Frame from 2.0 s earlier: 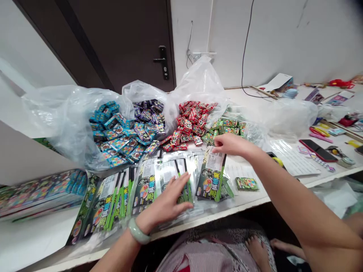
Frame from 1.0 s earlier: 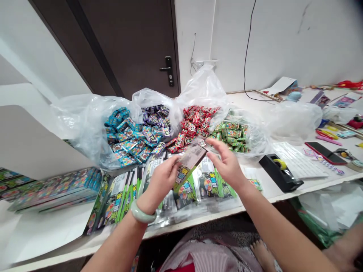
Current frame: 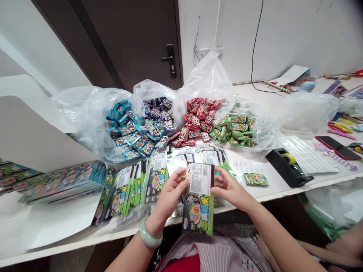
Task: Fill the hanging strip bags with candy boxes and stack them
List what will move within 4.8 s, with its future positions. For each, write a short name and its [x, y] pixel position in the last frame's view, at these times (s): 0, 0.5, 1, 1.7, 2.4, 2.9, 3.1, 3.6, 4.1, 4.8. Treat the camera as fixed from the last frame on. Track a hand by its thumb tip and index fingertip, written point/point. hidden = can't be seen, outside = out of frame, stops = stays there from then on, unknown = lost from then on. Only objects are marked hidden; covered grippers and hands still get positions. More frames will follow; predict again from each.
black and green printed strip bag: [199, 198] [199, 219] [196, 228] [191, 231] [195, 227] [199, 217] [199, 216] [202, 218] [194, 224] [197, 224]
left hand: [189, 180]/[187, 169] [189, 204]/[186, 175] [185, 188]/[186, 188] [184, 190]/[182, 193] [184, 197]/[187, 194] [185, 186]/[185, 187] [186, 185]/[186, 185] [192, 186]/[190, 186] [189, 187]/[190, 189] [197, 191]/[195, 183]
right hand: [209, 188]/[209, 173] [211, 189]/[213, 175] [208, 186]/[207, 178] [198, 186]/[202, 191] [206, 191]/[203, 191] [247, 154]/[244, 154] [249, 157]/[251, 158] [245, 160]/[248, 164] [196, 183]/[199, 186] [193, 187]/[195, 184]

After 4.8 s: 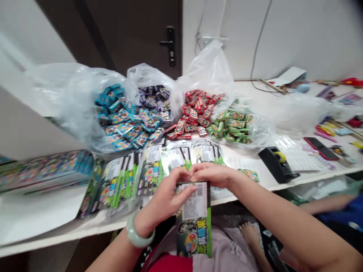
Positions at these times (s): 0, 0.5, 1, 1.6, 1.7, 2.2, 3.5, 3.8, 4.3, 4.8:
black and green printed strip bag: [193, 219] [165, 161] [169, 166] [157, 171] [157, 171] [171, 173] [158, 170] [154, 168] [161, 169] [167, 172]
green candy box: hidden [234, 128] [231, 130] [193, 164] [191, 165] [203, 160] hidden hidden hidden hidden
red candy box: [202, 131] [202, 131] [202, 131] [202, 131] [202, 131] [202, 131] [199, 130] [201, 138] [205, 153] [206, 156]
left hand: [193, 186]/[191, 178] [143, 156]/[140, 155] [157, 165]/[154, 160] [192, 172]/[186, 165] [192, 172]/[185, 165] [169, 183]/[176, 158] [155, 182]/[155, 155] [152, 180]/[151, 154] [161, 184]/[161, 156] [165, 185]/[168, 157]
right hand: [190, 181]/[191, 179] [231, 132]/[231, 125] [238, 124]/[233, 129] [200, 167]/[200, 149] [193, 177]/[196, 152] [205, 169]/[206, 152] [198, 133]/[200, 131] [193, 128]/[197, 126] [209, 152]/[208, 145] [206, 166]/[203, 147]

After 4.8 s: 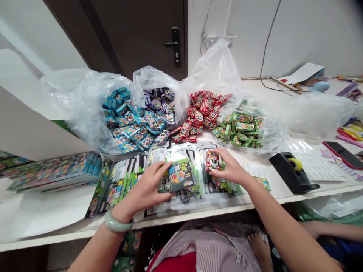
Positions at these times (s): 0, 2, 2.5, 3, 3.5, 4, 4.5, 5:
black and green printed strip bag: [172, 178] [140, 176] [152, 174] [163, 173] [161, 174] [165, 176] [132, 180] [119, 187]
purple candy box: hidden [187, 131] [216, 157] [212, 158] [187, 168] [188, 172] hidden hidden
left hand: [170, 191]/[172, 162] [142, 187]/[135, 162] unknown
right hand: [212, 171]/[209, 152] [190, 136]/[191, 137] [216, 162]/[220, 152] [211, 169]/[207, 147] [195, 179]/[179, 158] [189, 187]/[177, 156] [167, 149]/[164, 145] [138, 135]/[131, 133]

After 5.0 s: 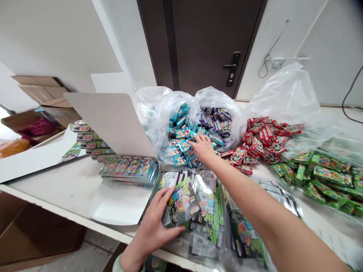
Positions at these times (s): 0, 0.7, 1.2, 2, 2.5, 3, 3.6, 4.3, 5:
black and green printed strip bag: [179, 204] [182, 202] [197, 211] [221, 218] [222, 226] [239, 224] outside outside outside
blue candy box: hidden [238, 176] [259, 218] [268, 220] [261, 232] hidden hidden hidden hidden
left hand: [178, 222]/[174, 188] [185, 217]/[182, 186] [198, 226]/[196, 192] [219, 240]/[223, 197] [220, 245]/[226, 204] [248, 262]/[230, 203] [244, 257]/[237, 229] [257, 243]/[252, 244] [251, 261]/[250, 264]
right hand: [194, 149]/[188, 145] [247, 182]/[241, 173] [257, 201]/[253, 192] [270, 240]/[259, 198] [260, 259]/[252, 205] [272, 240]/[268, 211] [273, 255]/[264, 241] [274, 250]/[274, 249] [273, 270]/[273, 270]

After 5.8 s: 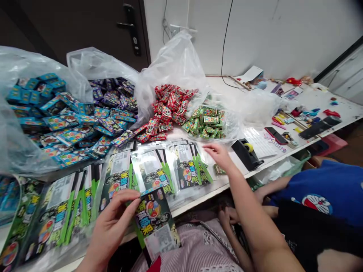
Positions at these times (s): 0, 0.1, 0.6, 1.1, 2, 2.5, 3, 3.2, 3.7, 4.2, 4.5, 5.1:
black and green printed strip bag: [156, 225] [157, 223] [162, 221] [153, 234] [152, 234] outside outside outside stops
black and green printed strip bag: [186, 165] [186, 165] [186, 165] [186, 165] [186, 165] [186, 165] [186, 165] [187, 166] [190, 153] [154, 186] [143, 181] [134, 178]
left hand: [138, 202]/[139, 201] [139, 200]/[140, 199] [146, 198]/[146, 197] [151, 202]/[151, 204] [157, 207]/[152, 197] outside outside [150, 187]/[153, 174] [174, 166]/[173, 155] [141, 175]/[148, 169] [135, 184]/[143, 168] [131, 174]/[136, 167]
right hand: [204, 152]/[201, 151] [215, 148]/[214, 149] [218, 149]/[222, 153] [155, 194]/[160, 194] [153, 195]/[157, 190] unknown

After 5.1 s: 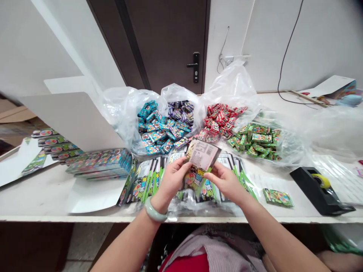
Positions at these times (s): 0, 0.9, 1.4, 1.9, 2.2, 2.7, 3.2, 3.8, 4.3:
black and green printed strip bag: [197, 166] [201, 206] [203, 217] [201, 216] [196, 217] [201, 216] [212, 212] [213, 211] [204, 213]
left hand: [193, 164]/[195, 161] [195, 182]/[194, 175] [196, 191]/[197, 190] [200, 189]/[198, 189] [197, 189]/[195, 193] [199, 194]/[200, 195] [201, 188]/[199, 190] [203, 188]/[201, 190] [203, 191]/[205, 193]
right hand: [204, 174]/[201, 163] [214, 185]/[217, 169] [219, 192]/[218, 195] [213, 192]/[214, 194] [209, 191]/[210, 197] [215, 195]/[213, 195] [244, 174]/[239, 172] [264, 173]/[267, 178] [207, 187]/[212, 191]

